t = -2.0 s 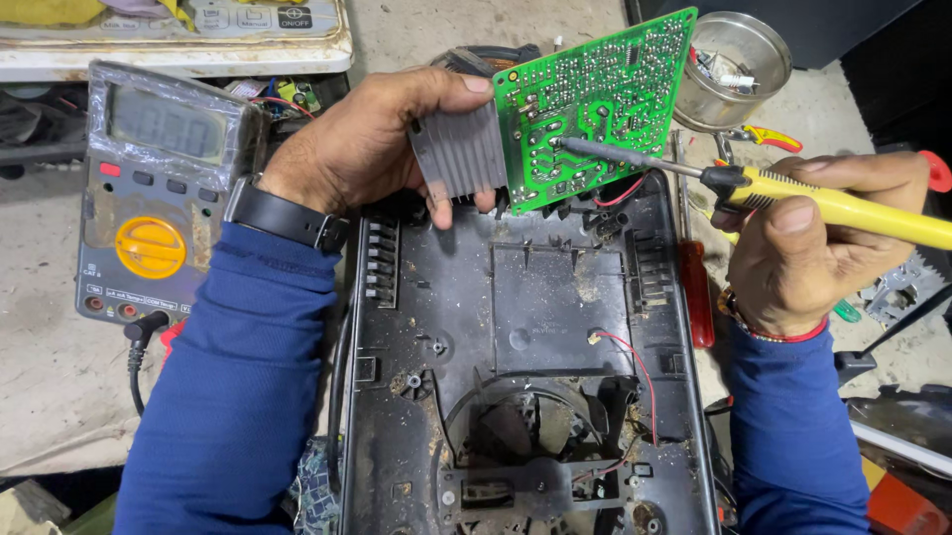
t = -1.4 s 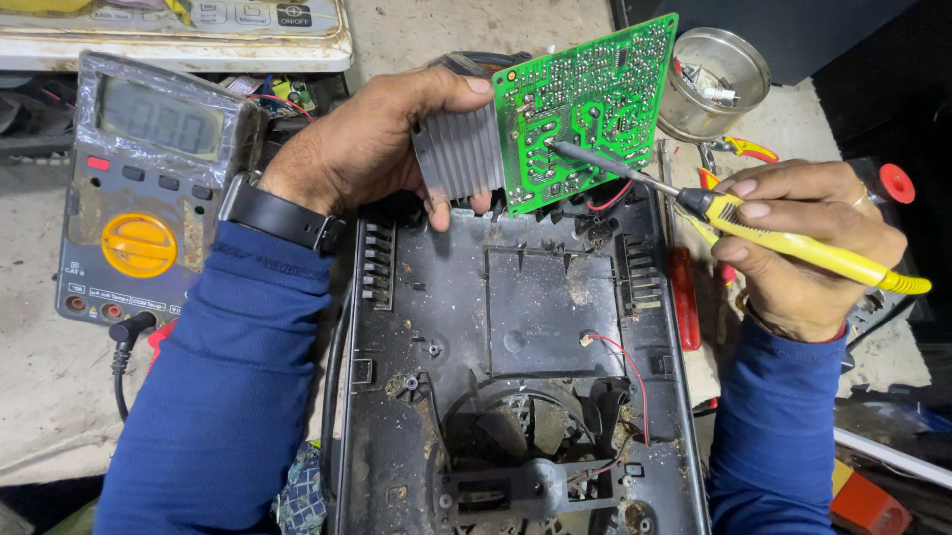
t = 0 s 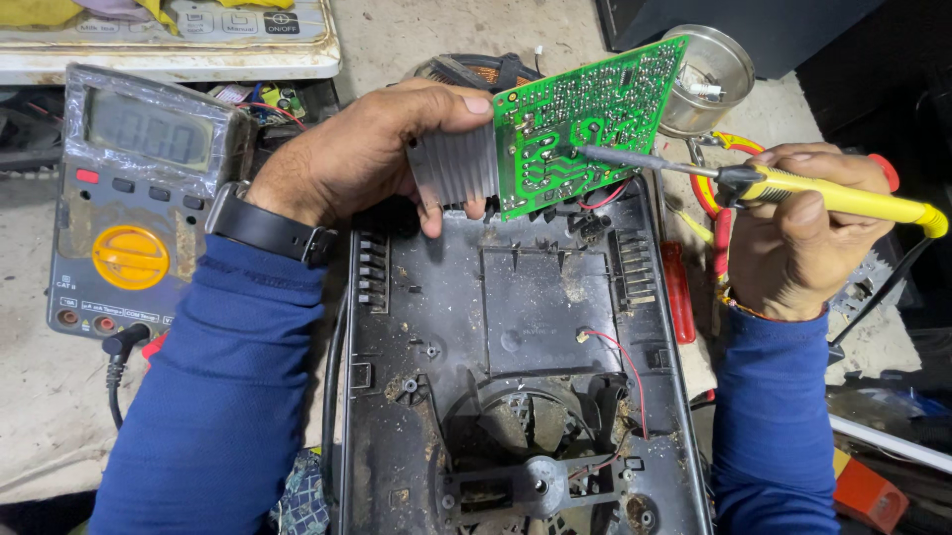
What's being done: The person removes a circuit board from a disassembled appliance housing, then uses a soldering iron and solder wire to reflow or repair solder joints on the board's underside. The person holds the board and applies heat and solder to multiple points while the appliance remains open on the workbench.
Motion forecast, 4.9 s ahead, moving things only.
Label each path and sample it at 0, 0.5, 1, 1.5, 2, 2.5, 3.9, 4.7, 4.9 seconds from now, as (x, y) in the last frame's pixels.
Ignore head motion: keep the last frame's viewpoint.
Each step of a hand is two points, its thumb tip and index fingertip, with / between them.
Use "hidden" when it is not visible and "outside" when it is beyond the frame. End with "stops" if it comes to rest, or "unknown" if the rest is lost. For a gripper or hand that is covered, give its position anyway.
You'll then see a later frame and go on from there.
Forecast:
green circuit board with heatsink: (580, 128) (625, 246) (613, 270) (611, 203) (570, 139) (567, 133) stops
yellow soldering iron: (773, 184) (945, 211) (914, 201) (887, 193) (750, 191) (727, 184) (705, 237) (722, 202) (721, 202)
left hand: (474, 106)/(506, 124) (559, 276)/(574, 223) (553, 329)/(554, 250) (534, 229)/(545, 213) (474, 123)/(500, 151) (476, 106)/(504, 134) (464, 98)/(505, 123) (470, 104)/(499, 145) (472, 102)/(501, 139)
right hand: (800, 205)/(798, 177) outside (932, 188)/(906, 190) (931, 189)/(902, 193) (781, 217)/(781, 179) (737, 210)/(758, 171) (677, 259)/(707, 238) (703, 234)/(726, 201) (702, 229)/(727, 191)

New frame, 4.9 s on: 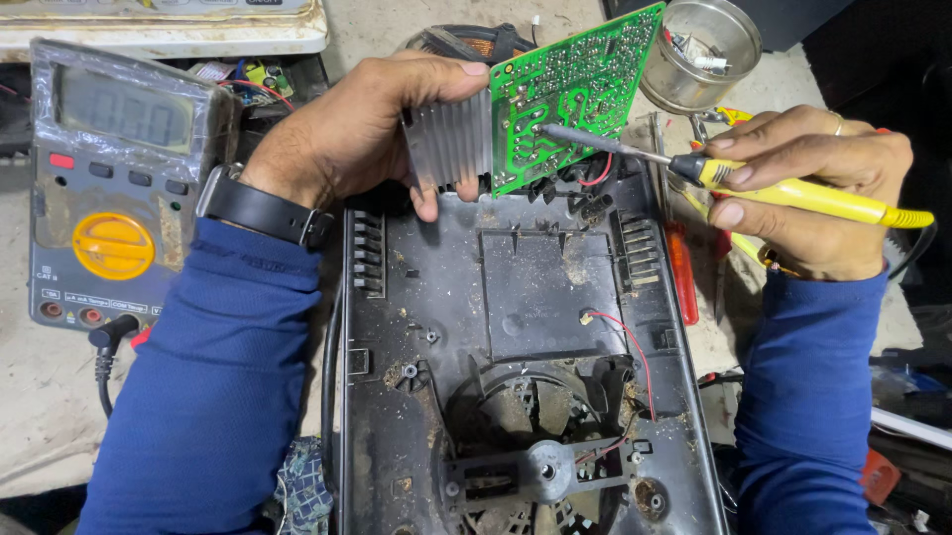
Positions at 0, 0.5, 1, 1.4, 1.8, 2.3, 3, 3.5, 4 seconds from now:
yellow soldering iron: (732, 177) (736, 158) (726, 170) (730, 167) (731, 180) (729, 190) (760, 150) (749, 121) (752, 118)
right hand: (712, 206)/(739, 165) (714, 194)/(746, 155) (708, 205)/(741, 182) (711, 203)/(744, 177) (708, 210)/(745, 188) (706, 222)/(737, 193) (752, 200)/(765, 153) (737, 179)/(749, 110) (729, 157)/(767, 107)

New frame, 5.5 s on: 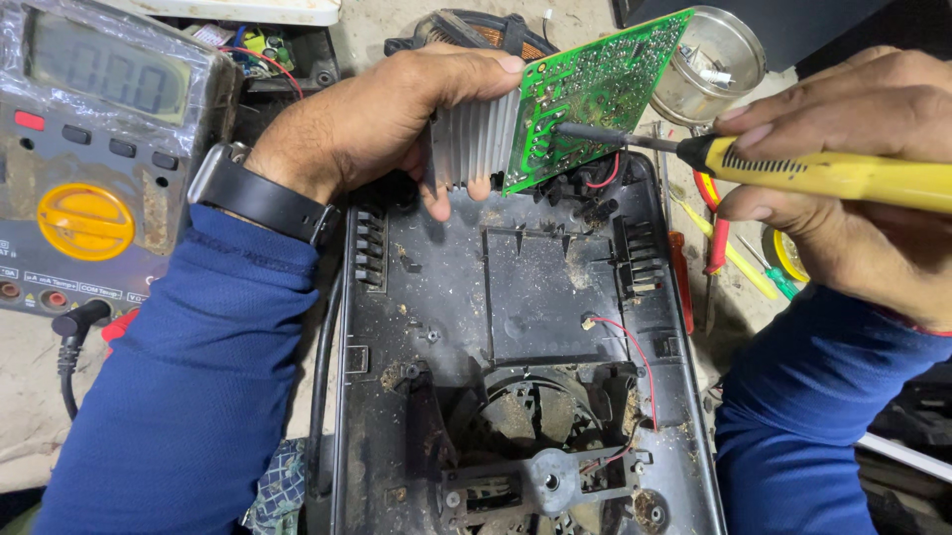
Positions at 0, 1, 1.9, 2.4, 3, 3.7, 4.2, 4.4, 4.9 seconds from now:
yellow soldering iron: (759, 163) (765, 162) (832, 141) (858, 118) (822, 128) (797, 133) (788, 158) (778, 177) (790, 162)
left hand: (507, 72)/(539, 100) (512, 71)/(536, 99) (511, 79)/(534, 122) (500, 68)/(523, 114) stops
right hand: (728, 214)/(765, 143) (739, 222)/(770, 146) (822, 180)/(853, 121) (882, 156)/(876, 126) (837, 157)/(841, 131) (800, 164)/(819, 136) (752, 184)/(800, 143) (743, 195)/(788, 163) (788, 176)/(815, 149)

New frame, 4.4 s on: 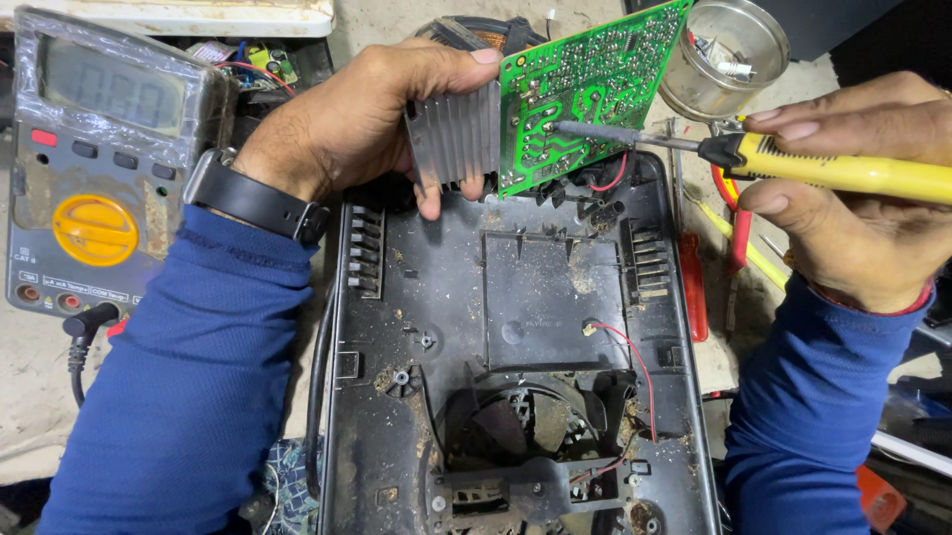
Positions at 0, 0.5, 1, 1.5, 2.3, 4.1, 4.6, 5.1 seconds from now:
green circuit board with heatsink: (585, 98) (591, 99) (586, 99) (582, 98) (578, 92) (556, 89) stops
yellow soldering iron: (782, 160) (795, 144) (788, 139) (785, 137) (767, 103) (894, 22) outside outside
red spool of solder wire: (839, 185) (839, 185) (839, 185) (839, 185) (839, 185) (839, 185) (867, 178) (889, 173)
left hand: (487, 62)/(514, 103) (490, 60)/(516, 104) (486, 58)/(520, 103) (488, 52)/(518, 103) (496, 54)/(512, 110) (422, 31)/(416, 26) unknown
right hand: (744, 182)/(794, 145) (790, 160)/(824, 129) (782, 160)/(823, 126) (753, 161)/(807, 125) (732, 144)/(760, 113) outside/(938, 63) outside (873, 126)/outside

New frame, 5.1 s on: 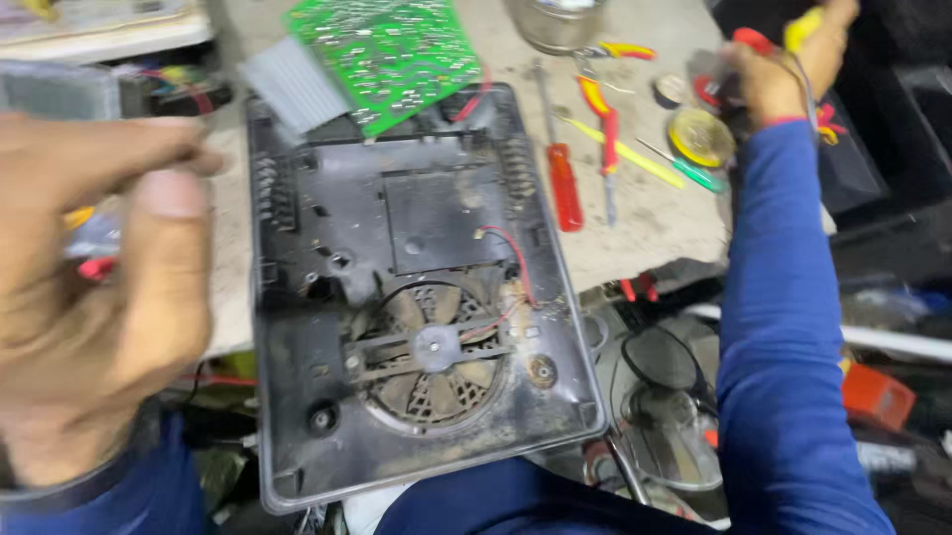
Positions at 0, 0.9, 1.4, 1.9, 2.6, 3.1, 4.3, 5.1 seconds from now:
yellow soldering iron: (806, 27) (784, 87) (763, 65) (695, 87) (739, 60) hidden (548, 79) (556, 74)
red spool of solder wire: (732, 67) (433, 81) (461, 109) (535, 177) outside (228, 14) (308, 46) (312, 49)
round yellow flux tin: (699, 137) (698, 123) (700, 102) (597, 150) (622, 102) (507, 57) hidden hidden
right hand: (710, 29)/outside (702, 92)/(783, 37) (668, 118)/(765, 42) (538, 180)/(671, 99) (655, 99)/(747, 37) unknown

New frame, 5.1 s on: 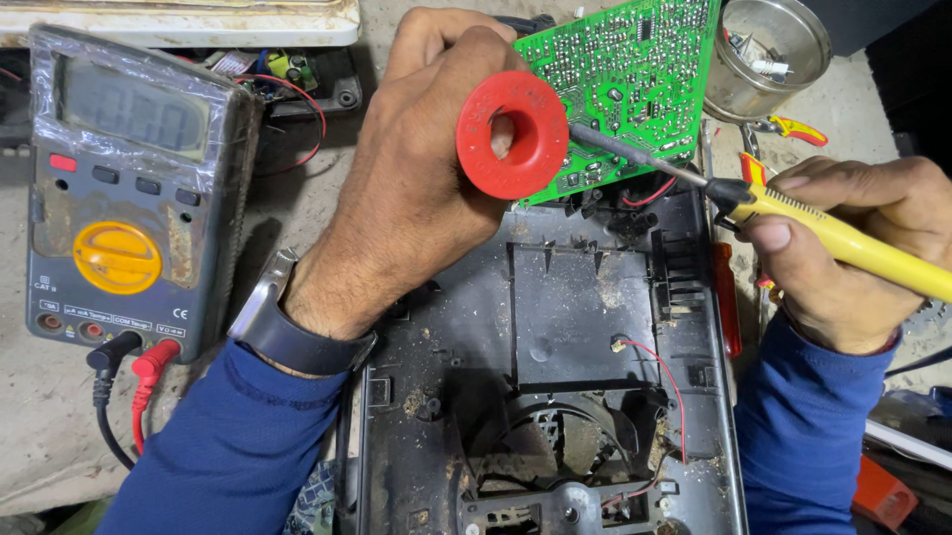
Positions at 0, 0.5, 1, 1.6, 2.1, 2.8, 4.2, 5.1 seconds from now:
yellow soldering iron: (788, 217) (756, 267) (742, 272) (746, 267) (742, 267) (748, 269) stops
right hand: (770, 215)/(815, 207) (710, 265)/(772, 236) (702, 273)/(757, 242) (708, 265)/(759, 234) stops

